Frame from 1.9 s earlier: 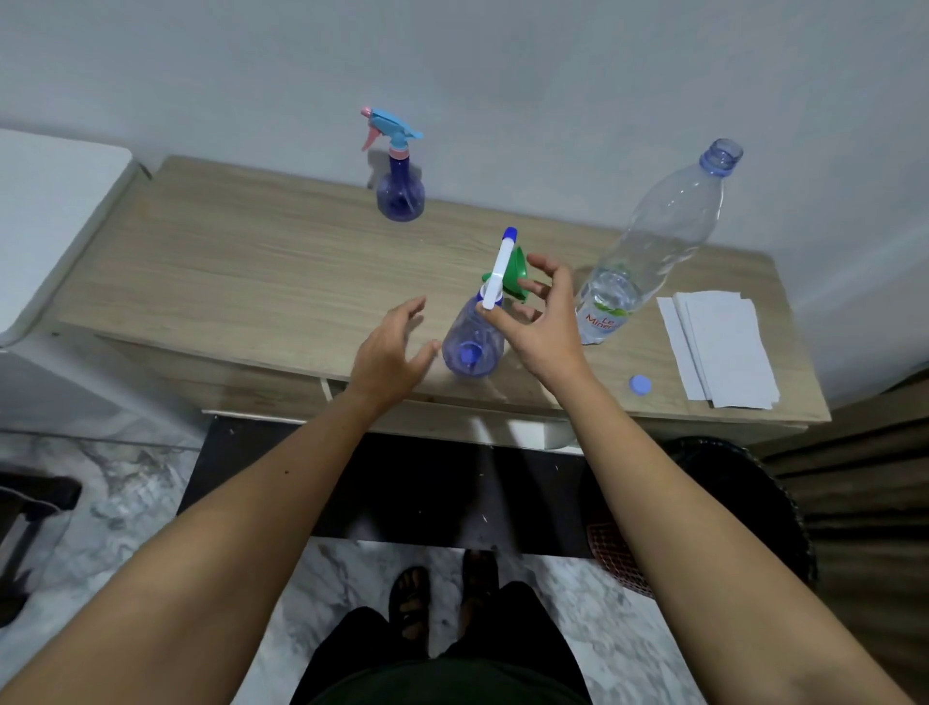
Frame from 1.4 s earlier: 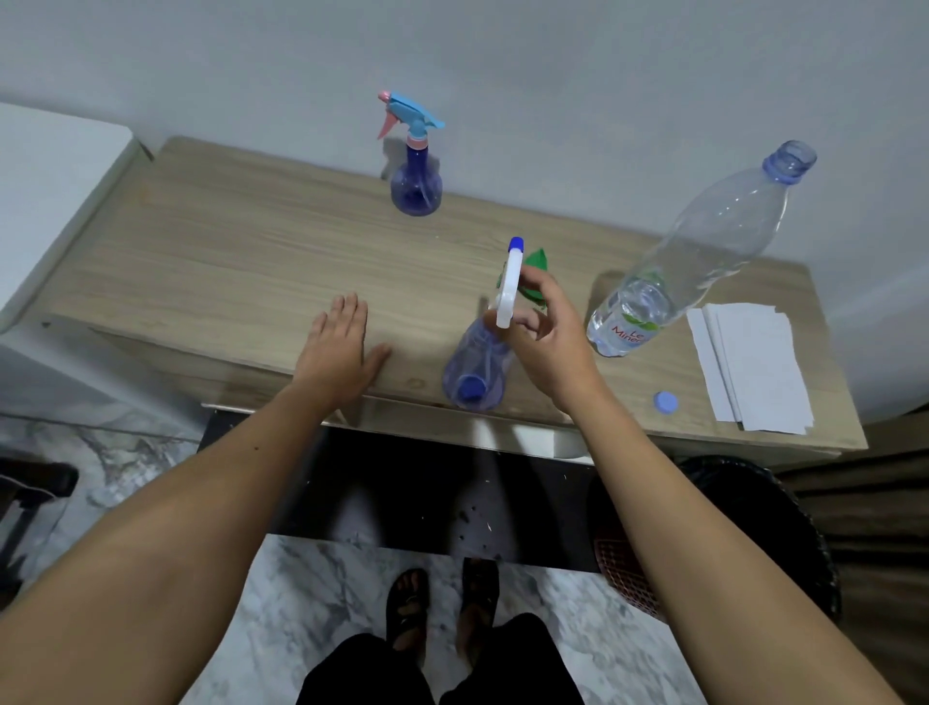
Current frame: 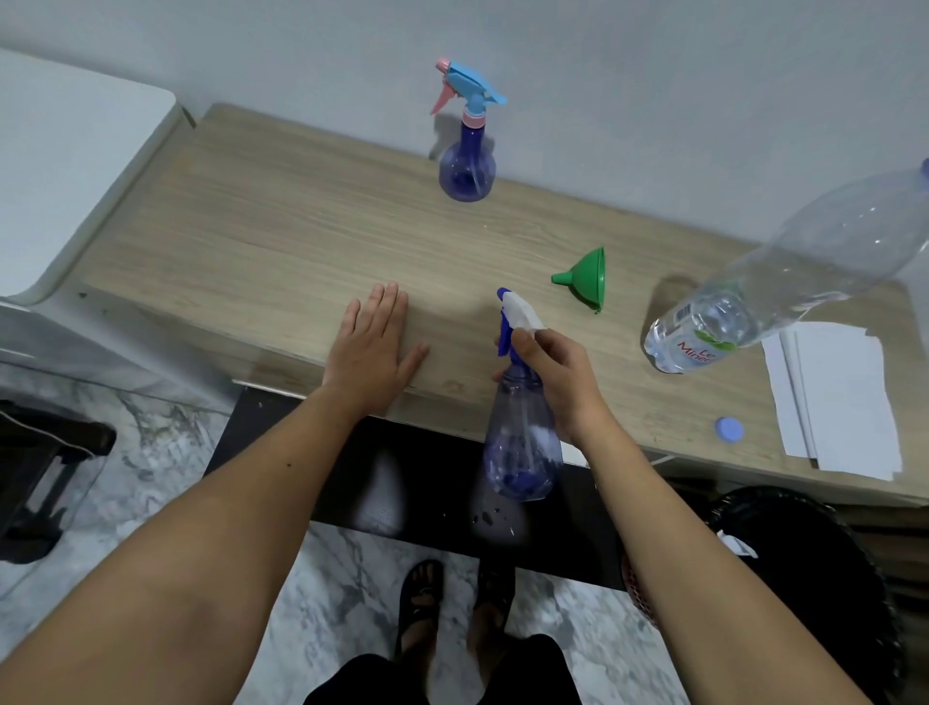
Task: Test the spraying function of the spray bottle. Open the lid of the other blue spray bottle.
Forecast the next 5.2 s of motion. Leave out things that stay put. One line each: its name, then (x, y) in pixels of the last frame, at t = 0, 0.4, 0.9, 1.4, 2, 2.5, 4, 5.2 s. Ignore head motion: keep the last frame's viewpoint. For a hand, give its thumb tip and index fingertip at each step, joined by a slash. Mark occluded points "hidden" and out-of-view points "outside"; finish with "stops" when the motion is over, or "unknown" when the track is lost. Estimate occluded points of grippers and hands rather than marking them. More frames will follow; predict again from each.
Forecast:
tall blue spray bottle with white head: (521, 414) (525, 417) (535, 405) (536, 337) (559, 203) (553, 160) stops
round blue spray bottle: (467, 167) (467, 167) (467, 167) (467, 167) (467, 167) (467, 167) (467, 167) (482, 276)
light blue and pink spray head: (469, 87) (469, 87) (469, 87) (469, 87) (469, 87) (469, 87) (469, 87) (500, 204)
left hand: (422, 344)/(396, 297) (421, 344)/(396, 299) (423, 346)/(397, 301) (531, 399)/(523, 334) (569, 267)/(534, 212) (560, 211)/(531, 170) (471, 211)/(440, 175) (504, 305)/(473, 255)
right hand: (513, 333)/(505, 352) (516, 326)/(505, 354) (519, 329)/(525, 323) (564, 293)/(560, 278) (592, 161)/(592, 148) (579, 119)/(585, 102) (534, 181)/(564, 157) (488, 253)/(502, 231)

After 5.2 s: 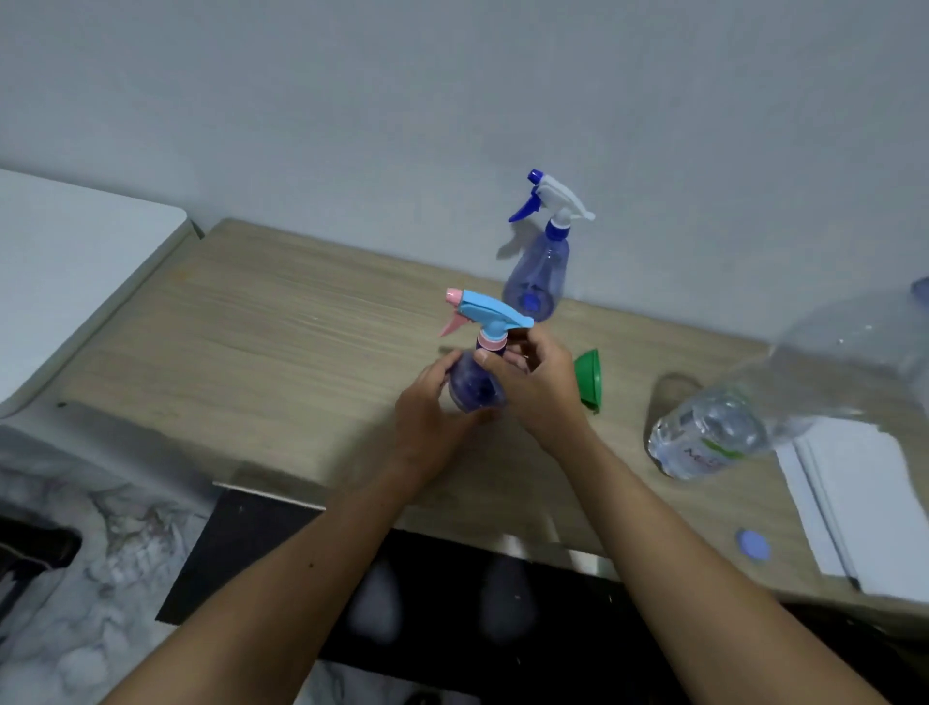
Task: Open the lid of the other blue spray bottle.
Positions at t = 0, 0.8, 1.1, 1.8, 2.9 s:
round blue spray bottle: (475, 379) (555, 501) (563, 505) stops
light blue and pink spray head: (489, 313) (593, 458) (598, 460) (600, 466) (599, 469)
left hand: (498, 408)/(465, 357) (572, 548)/(541, 467) stops
right hand: (479, 358)/(493, 336) (575, 502)/(593, 470) (573, 490)/(612, 460) (591, 491)/(613, 477) (584, 490)/(607, 453)

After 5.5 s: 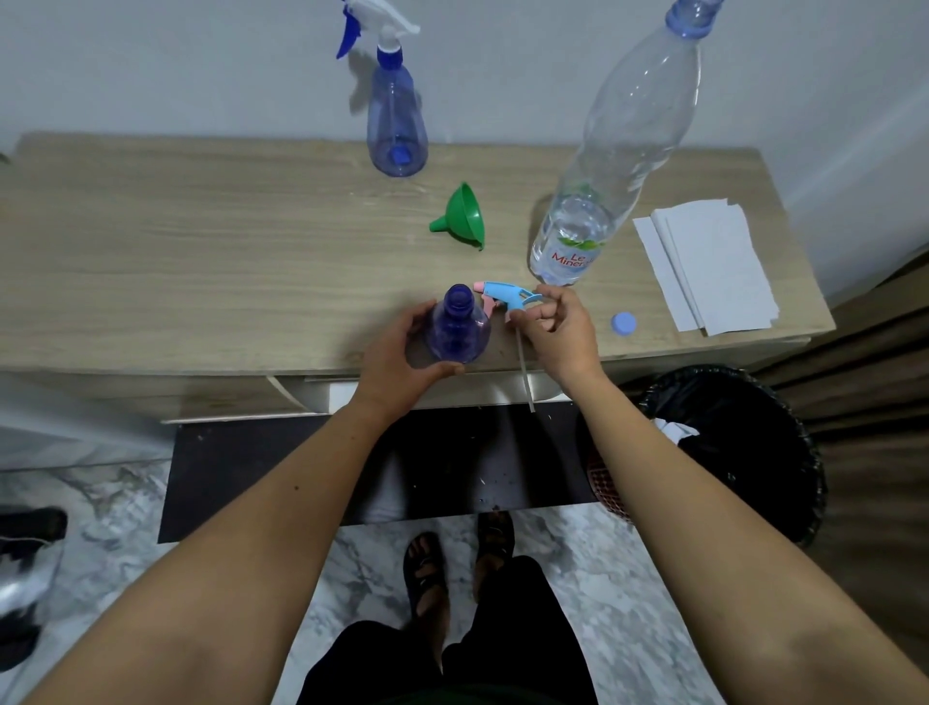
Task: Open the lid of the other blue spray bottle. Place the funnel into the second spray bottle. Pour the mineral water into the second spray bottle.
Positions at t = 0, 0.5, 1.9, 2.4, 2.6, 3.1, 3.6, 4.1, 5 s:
green funnel: (462, 217) (462, 217) (499, 227) (472, 263) (459, 269) (462, 276) stops
large clear mineral water bottle: (621, 148) (621, 148) (621, 148) (621, 148) (621, 148) (621, 148) (621, 148) (621, 147) (683, 207)
right hand: (513, 314)/(536, 293) (524, 300)/(538, 283) (526, 255)/(529, 240) (481, 297)/(483, 288) (472, 303)/(473, 298) (472, 315)/(472, 293) (549, 254)/(571, 246) (568, 206)/(649, 165) (643, 225)/(706, 178)

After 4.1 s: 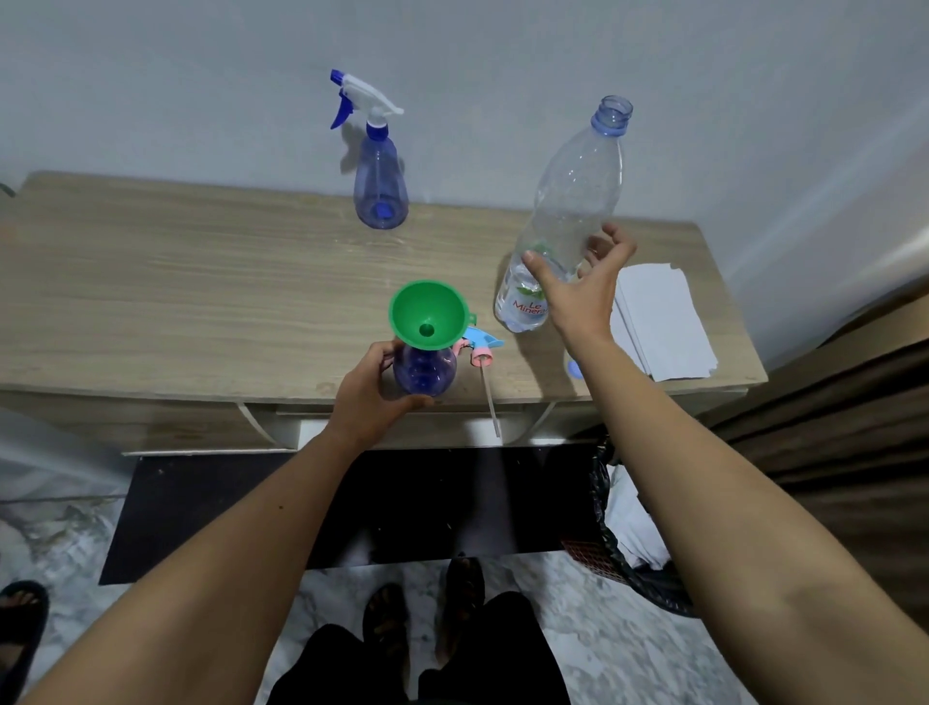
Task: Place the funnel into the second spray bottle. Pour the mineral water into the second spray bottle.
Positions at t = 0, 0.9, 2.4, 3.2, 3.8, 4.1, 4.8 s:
large clear mineral water bottle: (566, 215) (605, 265) (567, 388) (576, 393) (569, 390) (594, 347) (599, 248)
right hand: (522, 261)/(593, 231) (575, 277)/(625, 243) (555, 397)/(576, 344) (560, 401)/(580, 346) (533, 390)/(580, 347) (556, 344)/(607, 309) (569, 256)/(614, 238)

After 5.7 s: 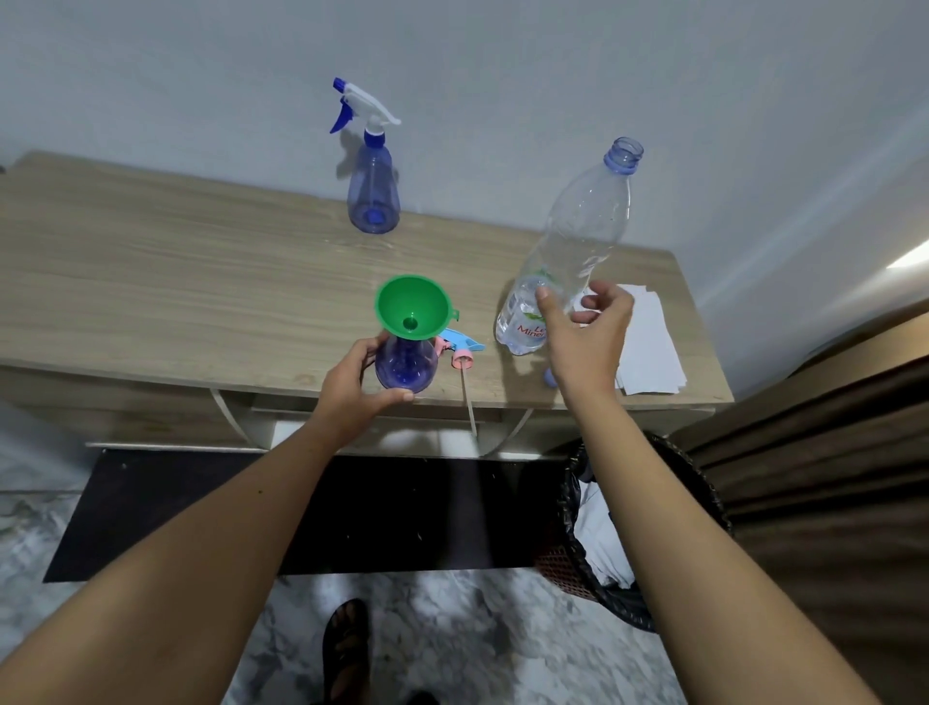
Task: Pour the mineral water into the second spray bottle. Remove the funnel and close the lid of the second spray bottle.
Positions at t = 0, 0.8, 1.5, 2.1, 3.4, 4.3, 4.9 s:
light blue and pink spray head: (460, 343) (460, 343) (460, 343) (460, 343) (462, 343) (458, 216) (406, 304)
green funnel: (414, 308) (417, 303) (444, 266) (437, 298) stops
right hand: (540, 291)/(588, 287) (444, 335)/(442, 328) (476, 290)/(475, 284) (459, 325)/(461, 320) (463, 368)/(485, 348) (447, 254)/(474, 225) (410, 330)/(420, 306)

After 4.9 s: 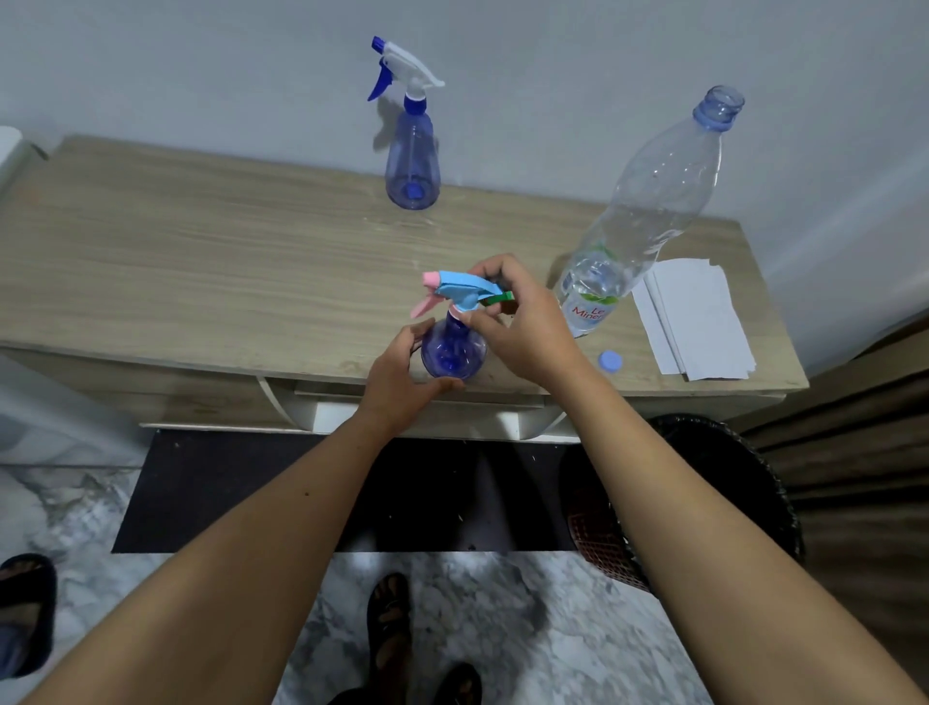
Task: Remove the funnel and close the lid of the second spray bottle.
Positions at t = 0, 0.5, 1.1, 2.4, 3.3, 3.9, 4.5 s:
right hand: (462, 316)/(473, 289) (463, 313)/(474, 284) (458, 322)/(461, 303) (451, 338)/(478, 310) (459, 334)/(477, 313) (461, 329)/(472, 316) (459, 322)/(458, 300)

